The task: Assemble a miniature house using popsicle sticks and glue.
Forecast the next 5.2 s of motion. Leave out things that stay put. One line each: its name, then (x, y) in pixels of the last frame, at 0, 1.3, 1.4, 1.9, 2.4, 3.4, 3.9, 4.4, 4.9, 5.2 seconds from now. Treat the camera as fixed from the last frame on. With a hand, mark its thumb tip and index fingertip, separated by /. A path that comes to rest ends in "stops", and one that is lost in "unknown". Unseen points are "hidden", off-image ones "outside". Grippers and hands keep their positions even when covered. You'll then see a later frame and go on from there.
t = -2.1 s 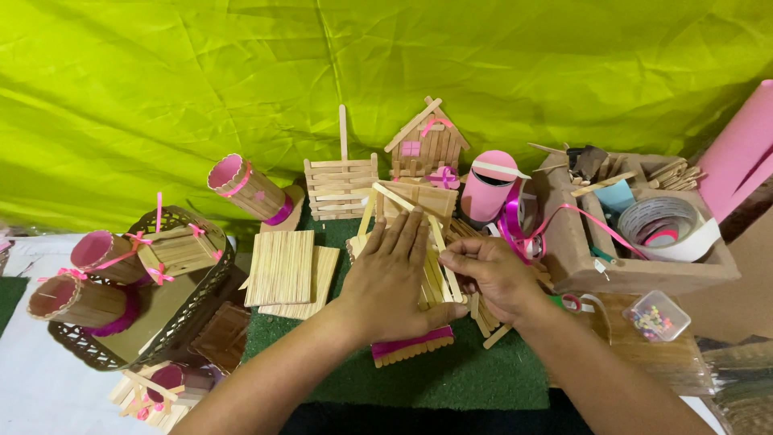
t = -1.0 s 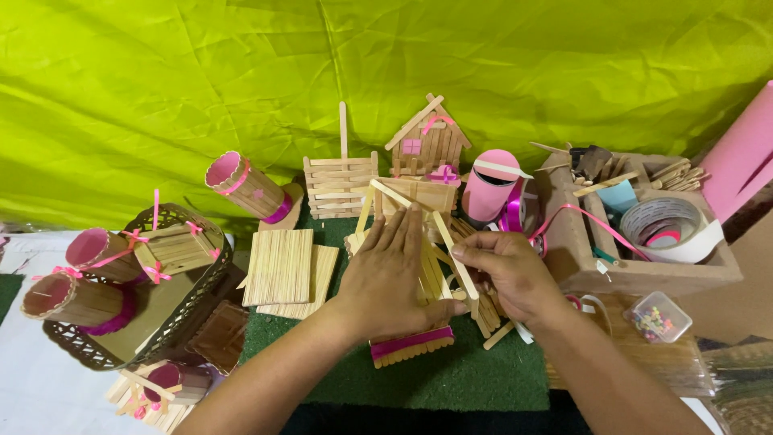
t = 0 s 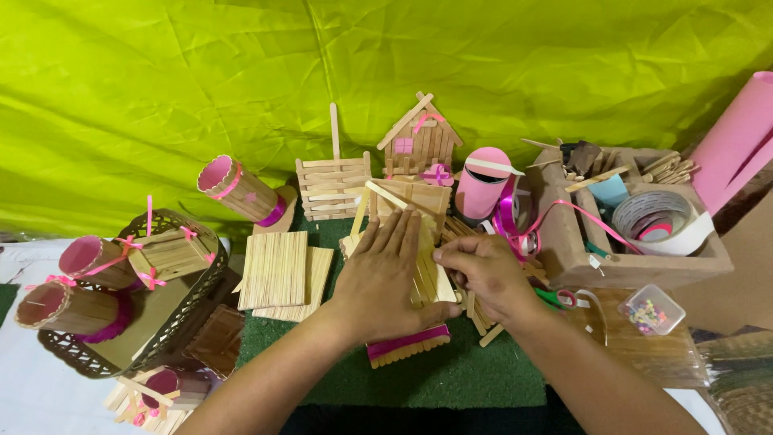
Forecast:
pale popsicle stick: hidden hidden hidden (473, 276) (480, 264) (447, 260) (447, 262) stops
left hand: (461, 317)/(416, 223) (461, 305)/(418, 226) (460, 304)/(418, 226) (463, 306)/(421, 229) (465, 308)/(420, 230) (464, 309)/(422, 231) (464, 311)/(429, 230) stops
right hand: (437, 255)/(433, 256) (438, 256)/(433, 257) (451, 247)/(445, 251) (486, 298)/(488, 296) (484, 288)/(485, 291) (453, 264)/(450, 267) (450, 267)/(447, 271) (447, 267)/(444, 268) (460, 272)/(456, 279) (456, 294)/(450, 290)

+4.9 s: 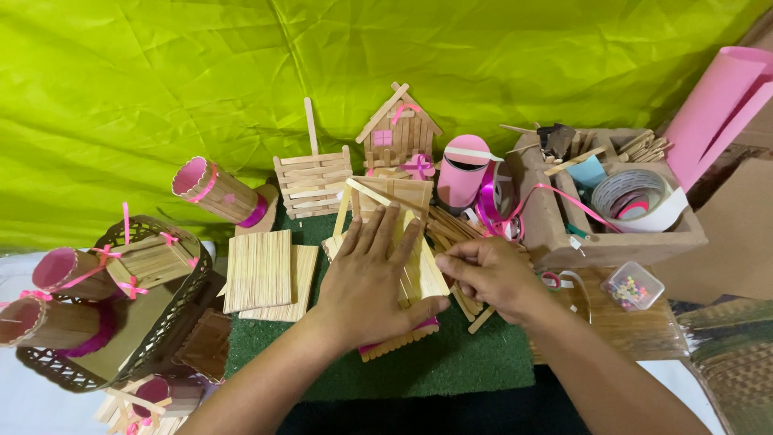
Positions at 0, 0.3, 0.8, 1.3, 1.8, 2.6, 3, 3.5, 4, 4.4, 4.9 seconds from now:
left hand: (449, 307)/(415, 225) (449, 310)/(415, 224) (444, 310)/(415, 227) (446, 307)/(415, 227) (448, 308)/(414, 227) (449, 310)/(409, 224) (458, 312)/(397, 216) (429, 264)/(393, 221) (421, 264)/(393, 223) stops
right hand: (445, 265)/(441, 272) (442, 288)/(436, 284) (439, 291)/(439, 295) (439, 291)/(438, 280) (428, 228)/(414, 209) (417, 212)/(412, 217) (405, 217)/(406, 221) (405, 218)/(404, 221) (404, 219)/(403, 220) (402, 211)/(402, 215) (404, 208)/(403, 221)

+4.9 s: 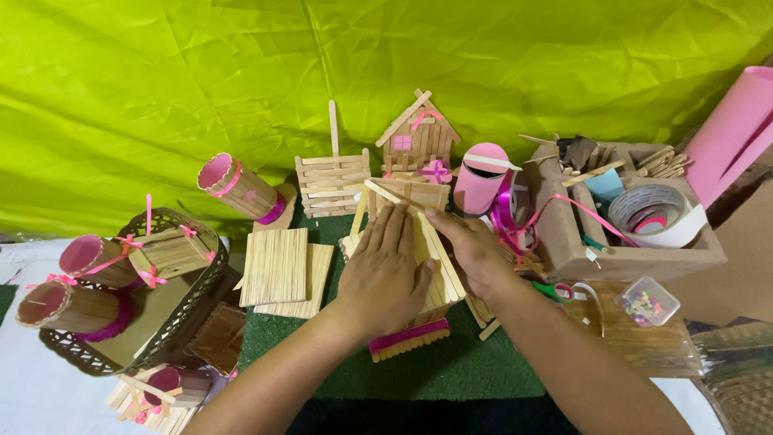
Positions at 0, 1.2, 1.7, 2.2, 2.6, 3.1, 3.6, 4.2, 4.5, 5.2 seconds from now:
left hand: (431, 265)/(409, 224) (432, 333)/(439, 306) (425, 327)/(432, 306) (419, 324)/(432, 307) (421, 326)/(436, 307) (429, 327)/(437, 304) (413, 318)/(435, 300) (413, 318)/(431, 295) (406, 321)/(398, 297) (381, 322)/(341, 282)
right hand: (422, 208)/(419, 222) (441, 294)/(431, 294) (440, 301)/(428, 287) (447, 299)/(436, 299) (442, 305)/(430, 286) (445, 295)/(431, 282) (443, 295)/(432, 282) (447, 291)/(435, 286) (446, 285)/(434, 283) (446, 307)/(442, 284)

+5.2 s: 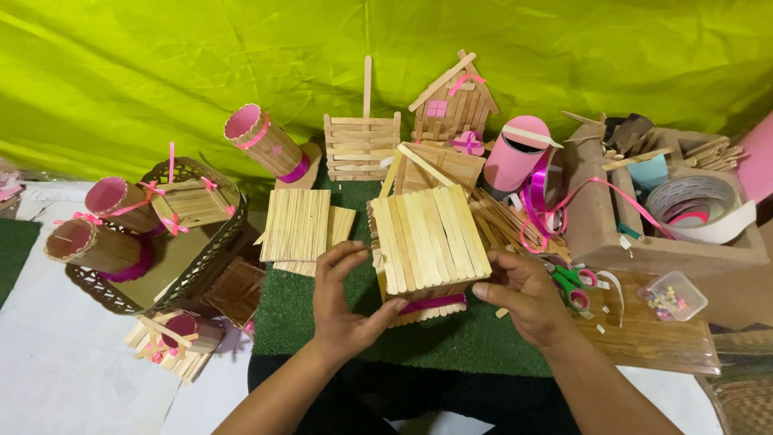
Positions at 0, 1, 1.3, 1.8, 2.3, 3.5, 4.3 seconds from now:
left hand: (402, 296)/(365, 252) (433, 305)/(421, 306) (424, 301)/(418, 290) (423, 302)/(420, 277) (418, 294)/(420, 285) (423, 295)/(420, 296) (425, 303)/(416, 304)
right hand: (469, 288)/(466, 264) (468, 263)/(458, 257) (467, 265)/(456, 254) (465, 267)/(455, 254) (460, 262)/(450, 257) (446, 258)/(448, 263) (445, 258)/(448, 264)

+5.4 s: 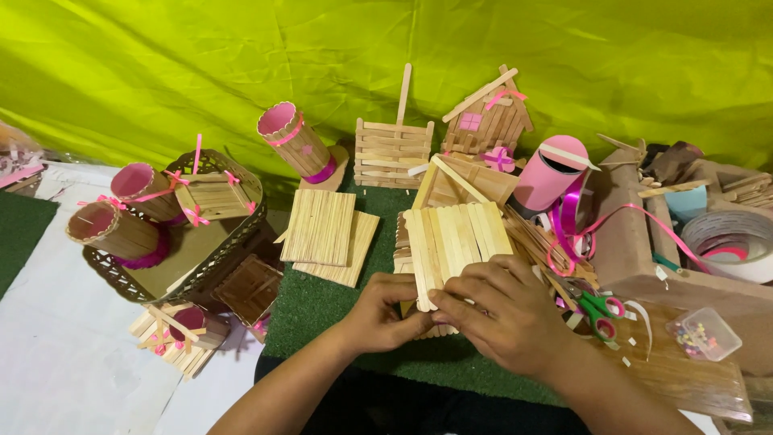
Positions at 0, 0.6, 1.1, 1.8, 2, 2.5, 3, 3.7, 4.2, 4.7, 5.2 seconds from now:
popsicle stick roof panel: (461, 254) (462, 253) (462, 255) (460, 258) (461, 259) (461, 257) (459, 255) (463, 258) (463, 268) (465, 272) (467, 275)
left hand: (436, 311)/(434, 319) (437, 312)/(428, 318) (436, 305)/(429, 316) (439, 311)/(437, 319) (437, 311)/(435, 320) (436, 308)/(437, 319) (432, 308)/(442, 311) (453, 349)/(483, 282) (431, 257)/(473, 260) (429, 241)/(480, 245) (428, 241)/(480, 245)
right hand: (440, 316)/(433, 295) (444, 315)/(437, 298) (428, 314)/(433, 297) (426, 317)/(427, 300) (424, 320)/(428, 300) (440, 313)/(434, 301) (444, 310)/(441, 295) (538, 273)/(532, 256) (511, 326)/(495, 284) (483, 323)/(482, 306) (479, 324)/(481, 297)

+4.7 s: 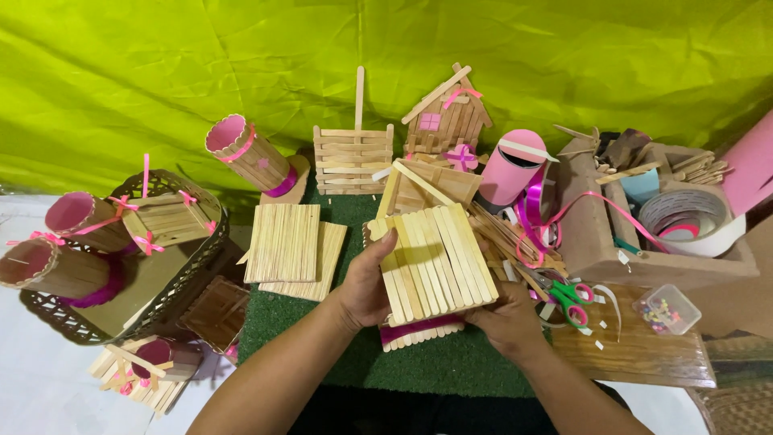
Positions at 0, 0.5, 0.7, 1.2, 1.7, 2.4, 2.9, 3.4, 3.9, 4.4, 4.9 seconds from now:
left hand: (394, 236)/(445, 235) (392, 236)/(445, 235) (394, 228)/(448, 237) (404, 237)/(444, 245) (420, 254)/(446, 259) (418, 273)/(440, 274) (407, 278)/(429, 276) (416, 273)/(446, 277) (378, 263)/(428, 259) (394, 320)/(403, 317) (392, 315)/(400, 311)
right hand: (458, 311)/(456, 295) (454, 312)/(454, 286) (448, 301)/(460, 311) (447, 299)/(459, 303) (446, 295)/(454, 296) (443, 312)/(452, 300) (455, 306)/(462, 301) (452, 348)/(463, 330) (401, 324)/(399, 316) (404, 338)/(394, 320) (404, 332)/(397, 320)

